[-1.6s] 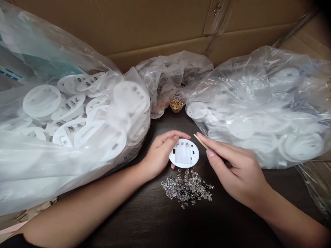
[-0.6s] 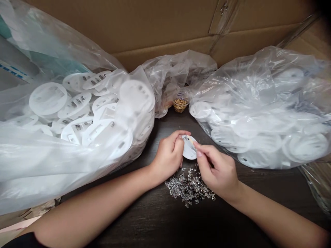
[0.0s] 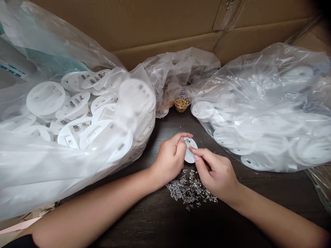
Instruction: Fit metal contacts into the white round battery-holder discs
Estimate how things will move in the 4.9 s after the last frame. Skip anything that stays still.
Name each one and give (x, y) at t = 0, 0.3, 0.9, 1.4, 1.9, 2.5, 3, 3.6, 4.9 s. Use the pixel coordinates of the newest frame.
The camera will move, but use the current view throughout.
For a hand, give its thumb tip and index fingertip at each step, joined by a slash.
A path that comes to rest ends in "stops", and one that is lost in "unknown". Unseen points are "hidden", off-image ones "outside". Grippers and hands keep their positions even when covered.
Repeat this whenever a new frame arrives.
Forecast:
white round battery-holder disc: (189, 150) (189, 149) (188, 149) (190, 148) (188, 150) (191, 149) (190, 152) (188, 161) (178, 162)
thin wooden stick: (191, 149) (191, 149) (190, 149) (193, 150) (190, 148) (197, 143) (200, 147) (187, 149) (194, 165)
left hand: (184, 139)/(193, 139) (184, 138)/(193, 138) (183, 138)/(192, 137) (184, 137)/(193, 137) (182, 138)/(192, 138) (183, 137)/(193, 138) (184, 137)/(193, 140) (187, 140)/(194, 150) (185, 143)/(191, 157)
right hand: (198, 157)/(190, 152) (198, 157)/(190, 150) (196, 157)/(190, 152) (199, 155)/(194, 147) (195, 157)/(188, 151) (200, 152)/(196, 147) (200, 154)/(198, 148) (191, 151)/(186, 150) (194, 177)/(186, 158)

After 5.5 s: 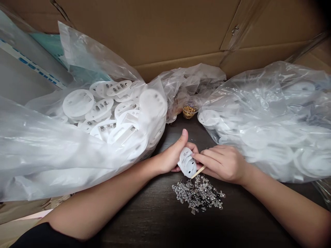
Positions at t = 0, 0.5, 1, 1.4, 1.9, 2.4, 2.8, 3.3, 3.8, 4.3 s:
white round battery-holder disc: (188, 163) (187, 159) (188, 155) (189, 145) (187, 144) (188, 143) (190, 145) (187, 142) (183, 138) (192, 144)
thin wooden stick: (200, 171) (197, 160) (201, 169) (194, 158) (201, 155) hidden hidden hidden (191, 146) (192, 147)
left hand: (186, 129)/(196, 160) (187, 128)/(190, 153) (196, 135)/(188, 146) (186, 130)/(194, 149) (188, 133)/(193, 140) (201, 142)/(193, 139) (202, 146)/(188, 143) (199, 144)/(185, 140) (181, 131)/(190, 139) (204, 146)/(191, 139)
right hand: (197, 165)/(193, 157) (192, 163)/(195, 156) (195, 161)/(192, 155) (193, 155)/(193, 147) (193, 159)/(196, 150) (200, 149)/(196, 149) (199, 153)/(197, 159) (197, 154)/(195, 157) (198, 153)/(192, 150) (198, 151)/(203, 159)

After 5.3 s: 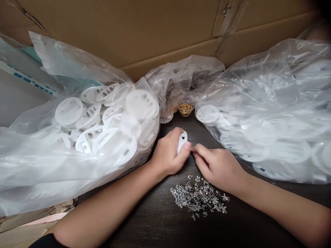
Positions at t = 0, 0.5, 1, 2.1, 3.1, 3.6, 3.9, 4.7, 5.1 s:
white round battery-holder disc: (182, 143) (174, 133) (177, 136) (177, 152) (189, 144) (184, 146) (200, 146) (185, 148) (185, 148)
thin wooden stick: (192, 151) (192, 172) (178, 178) (211, 149) (220, 141) (202, 151) (210, 146) (226, 136) (224, 134)
silver metal spring contact: hidden (174, 176) (174, 176) (191, 149) (198, 139) hidden hidden (201, 137) (200, 139)
left hand: (191, 143)/(187, 139) (169, 125)/(178, 122) (174, 131)/(179, 123) (173, 133)/(185, 138) (189, 145)/(191, 129) (188, 139)/(182, 138) (198, 154)/(202, 135) (178, 134)/(196, 150) (178, 133)/(195, 147)
right hand: (197, 154)/(193, 153) (191, 167)/(186, 163) (179, 175)/(176, 176) (197, 148)/(191, 145) (206, 139)/(203, 134) (200, 150)/(194, 149) (202, 145)/(198, 147) (204, 136)/(200, 132) (203, 135)/(198, 136)

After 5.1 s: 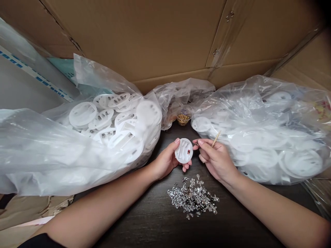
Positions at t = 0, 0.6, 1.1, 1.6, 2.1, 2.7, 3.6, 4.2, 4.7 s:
white round battery-holder disc: (184, 151) (184, 150) (183, 149) (179, 146) (176, 144) (181, 148) (187, 157) (186, 157) (184, 155)
thin wooden stick: (215, 141) (215, 140) (212, 141) (214, 146) (211, 155) (221, 150) (214, 158) (212, 153) (203, 163)
silver metal spring contact: (196, 144) (197, 144) (196, 144) (195, 144) (194, 144) (197, 144) (191, 151) (190, 153) (189, 153)
left hand: (179, 138)/(192, 151) (180, 138)/(192, 152) (176, 136)/(192, 151) (171, 133)/(188, 144) (169, 131)/(185, 142) (175, 135)/(190, 144) (181, 142)/(191, 160) (179, 141)/(191, 161) (178, 140)/(193, 155)
right hand: (199, 140)/(194, 142) (198, 140)/(200, 144) (197, 141)/(198, 147) (195, 144)/(196, 144) (198, 148)/(191, 139) (198, 146)/(198, 145) (192, 152)/(192, 148) (191, 153)/(194, 152) (193, 155)/(189, 149)

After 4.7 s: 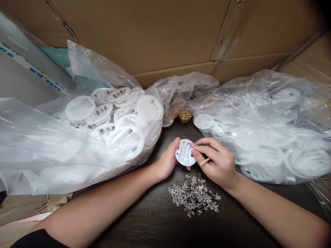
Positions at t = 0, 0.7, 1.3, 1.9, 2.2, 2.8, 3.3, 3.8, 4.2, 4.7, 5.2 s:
white round battery-holder disc: (186, 153) (184, 150) (183, 151) (184, 151) (183, 151) (179, 148) (176, 146) (177, 149) stops
thin wooden stick: (206, 161) (201, 157) (204, 128) (200, 128) (203, 127) (230, 108) (201, 160) (202, 161) (205, 162) (227, 146) (206, 143)
silver metal spring contact: (191, 151) (187, 144) (185, 144) (184, 144) (184, 145) (180, 140) (181, 141) stops
small silver metal contact: hidden hidden hidden hidden hidden hidden hidden hidden (194, 154) (198, 134) (181, 134)
left hand: (180, 137)/(195, 152) (179, 139)/(190, 142) (175, 133)/(189, 145) (175, 133)/(187, 144) (171, 132)/(187, 145) (173, 134)/(183, 140) (181, 138)/(182, 138) (183, 141)/(184, 141) (177, 136)/(187, 143) (167, 132)/(187, 144) (166, 133)/(187, 142)
right hand: (195, 153)/(191, 147) (195, 150)/(189, 143) (198, 107)/(199, 136) (190, 111)/(197, 136) (194, 107)/(200, 135) (212, 92)/(209, 119) (193, 155)/(188, 156) (195, 154)/(190, 150) (196, 154)/(194, 154) (199, 138)/(197, 133) (183, 138)/(180, 133)

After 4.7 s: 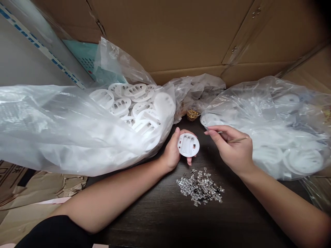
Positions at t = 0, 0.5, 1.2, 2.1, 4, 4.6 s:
white round battery-holder disc: (188, 145) (189, 144) (205, 158) (199, 150) (195, 147) (193, 145)
thin wooden stick: (236, 141) (216, 137) (252, 155) (229, 164) (219, 135) (233, 132)
small silver metal contact: (208, 130) (192, 129) (210, 145) hidden hidden hidden
left hand: (179, 127)/(197, 138) (179, 127)/(196, 137) (204, 160)/(205, 156) (200, 147)/(196, 148) (191, 132)/(195, 140) (190, 130)/(192, 140)
right hand: (209, 133)/(207, 129) (194, 133)/(192, 128) (220, 147)/(217, 143) (208, 148)/(203, 143) (210, 135)/(201, 126) (211, 134)/(201, 129)

